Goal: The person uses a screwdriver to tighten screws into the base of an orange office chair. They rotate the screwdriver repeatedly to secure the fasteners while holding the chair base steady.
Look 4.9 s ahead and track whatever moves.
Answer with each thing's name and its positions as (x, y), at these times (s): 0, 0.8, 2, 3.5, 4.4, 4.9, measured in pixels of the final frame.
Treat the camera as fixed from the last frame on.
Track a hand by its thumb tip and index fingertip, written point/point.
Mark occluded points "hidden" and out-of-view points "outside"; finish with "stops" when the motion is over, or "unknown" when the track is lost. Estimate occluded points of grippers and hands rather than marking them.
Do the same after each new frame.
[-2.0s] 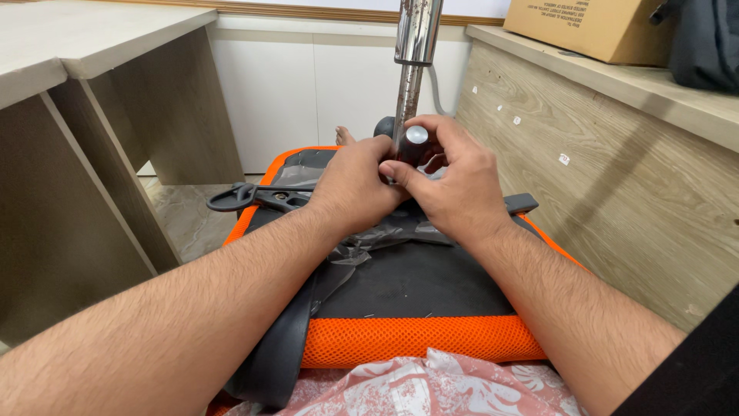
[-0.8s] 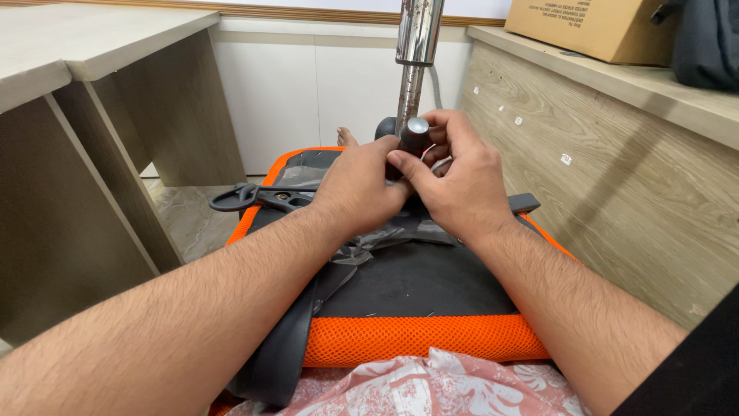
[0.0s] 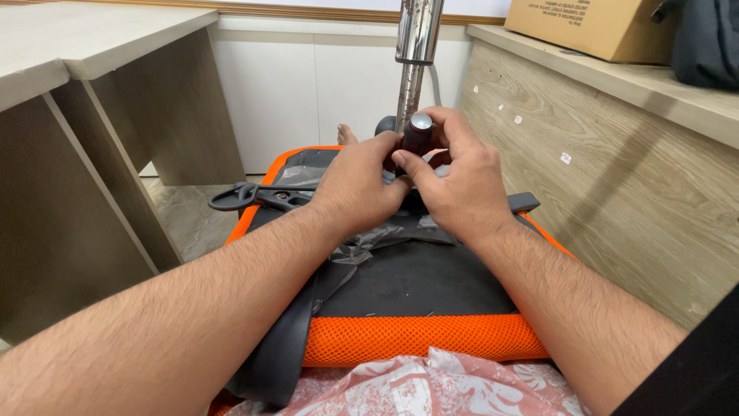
left hand: (409, 177)/(404, 151) (407, 177)/(404, 161) (409, 183)/(398, 166) (405, 175)/(393, 165) (406, 178)/(397, 167) (410, 178)/(400, 165)

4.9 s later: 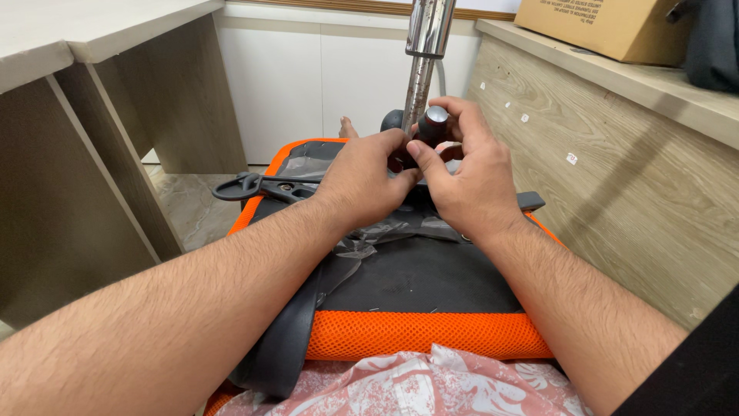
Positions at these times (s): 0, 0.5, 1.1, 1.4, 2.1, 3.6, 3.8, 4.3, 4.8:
right hand: (414, 145)/(432, 102) (404, 158)/(428, 112) (404, 154)/(423, 119) (403, 156)/(425, 117) (402, 159)/(429, 111) (403, 157)/(431, 105) (407, 151)/(429, 103) (406, 158)/(432, 104) (403, 156)/(429, 106)

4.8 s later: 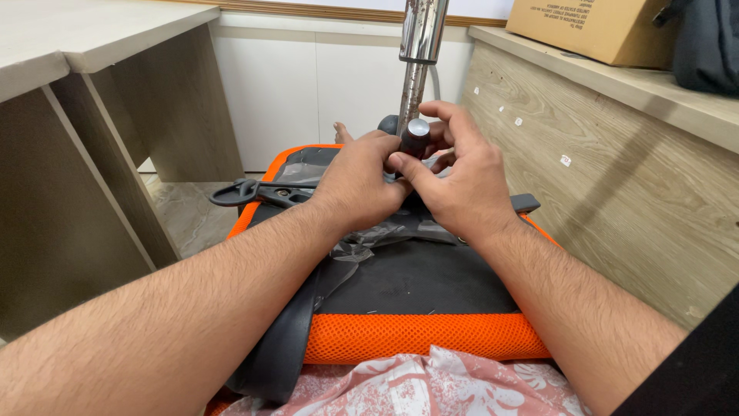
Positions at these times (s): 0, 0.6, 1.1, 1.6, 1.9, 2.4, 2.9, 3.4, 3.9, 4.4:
left hand: (407, 179)/(404, 168) (412, 177)/(426, 131) (408, 174)/(403, 155) (405, 169)/(401, 154) (409, 165)/(404, 149) (406, 163)/(401, 152) (410, 168)/(402, 153) (411, 168)/(399, 165) (408, 167)/(403, 154) (410, 174)/(400, 159)
right hand: (396, 160)/(421, 111) (404, 152)/(419, 107) (399, 161)/(411, 119) (399, 166)/(417, 124) (404, 153)/(419, 113) (400, 162)/(418, 122) (403, 158)/(420, 120) (408, 150)/(424, 111) (406, 156)/(428, 113) (398, 159)/(431, 107)

